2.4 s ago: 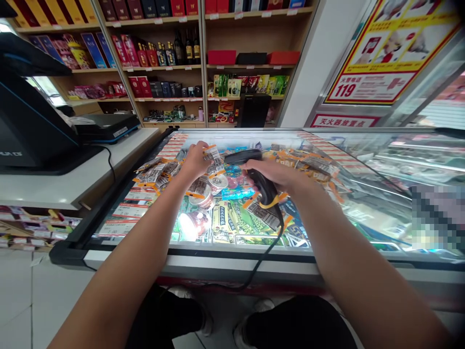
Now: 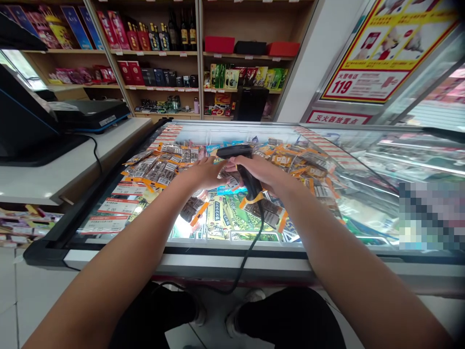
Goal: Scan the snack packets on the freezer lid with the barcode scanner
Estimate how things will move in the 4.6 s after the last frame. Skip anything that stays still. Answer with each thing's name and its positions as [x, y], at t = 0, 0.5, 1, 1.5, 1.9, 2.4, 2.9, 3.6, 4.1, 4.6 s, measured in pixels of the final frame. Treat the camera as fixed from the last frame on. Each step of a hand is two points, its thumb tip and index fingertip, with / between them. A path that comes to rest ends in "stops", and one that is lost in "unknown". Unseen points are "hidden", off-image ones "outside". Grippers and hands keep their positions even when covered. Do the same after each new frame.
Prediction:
black and yellow barcode scanner: [246, 173] [256, 176] [258, 167] [264, 156] [267, 156] [257, 177] [262, 161] [251, 158] [264, 150] [264, 158]
orange-edged clear snack packet: [231, 176] [231, 175] [204, 166] [192, 160] [192, 160] hidden hidden hidden hidden hidden
orange-edged clear snack packet: [266, 211] [266, 211] [266, 211] [266, 211] [244, 191] [214, 179] [191, 161] [185, 173] [185, 173] hidden
left hand: [231, 181]/[228, 163] [224, 180]/[223, 167] [198, 170]/[210, 152] [234, 197]/[242, 175] [228, 195]/[243, 171] [200, 181]/[217, 156] [183, 155]/[186, 144] [237, 178]/[235, 167] [253, 200]/[245, 173] [216, 144]/[219, 141]
right hand: [230, 159]/[234, 165] [237, 164]/[242, 176] [241, 153]/[244, 160] [253, 139]/[255, 148] [253, 139]/[256, 147] [236, 169]/[244, 179] [249, 144]/[256, 159] [247, 135]/[241, 158] [261, 124]/[252, 144] [252, 134]/[252, 151]

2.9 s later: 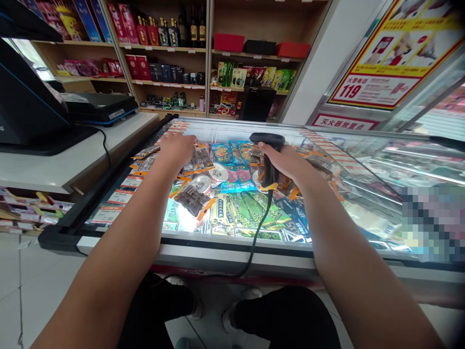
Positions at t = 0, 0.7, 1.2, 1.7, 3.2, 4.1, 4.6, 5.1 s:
black and yellow barcode scanner: [270, 161] [259, 157] [272, 150] [273, 158] [270, 168] [280, 149] [277, 160] [273, 158]
orange-edged clear snack packet: [200, 157] [194, 168] [194, 168] hidden hidden hidden hidden hidden
orange-edged clear snack packet: hidden [256, 210] [256, 210] [256, 210] [256, 210] [257, 200] [226, 142] hidden
orange-edged clear snack packet: hidden hidden hidden [231, 144] [210, 134] [190, 156] hidden hidden
left hand: [192, 151]/[194, 141] [244, 177]/[242, 166] [259, 199]/[251, 172] [225, 142]/[228, 140] [206, 126]/[207, 124] [252, 219]/[256, 205] [226, 134]/[231, 137] unknown
right hand: [258, 143]/[264, 159] [258, 134]/[249, 157] [272, 124]/[261, 144] [263, 133]/[262, 150] [252, 147]/[255, 164] [277, 121]/[271, 139] [264, 135]/[262, 154] [262, 136]/[260, 152]

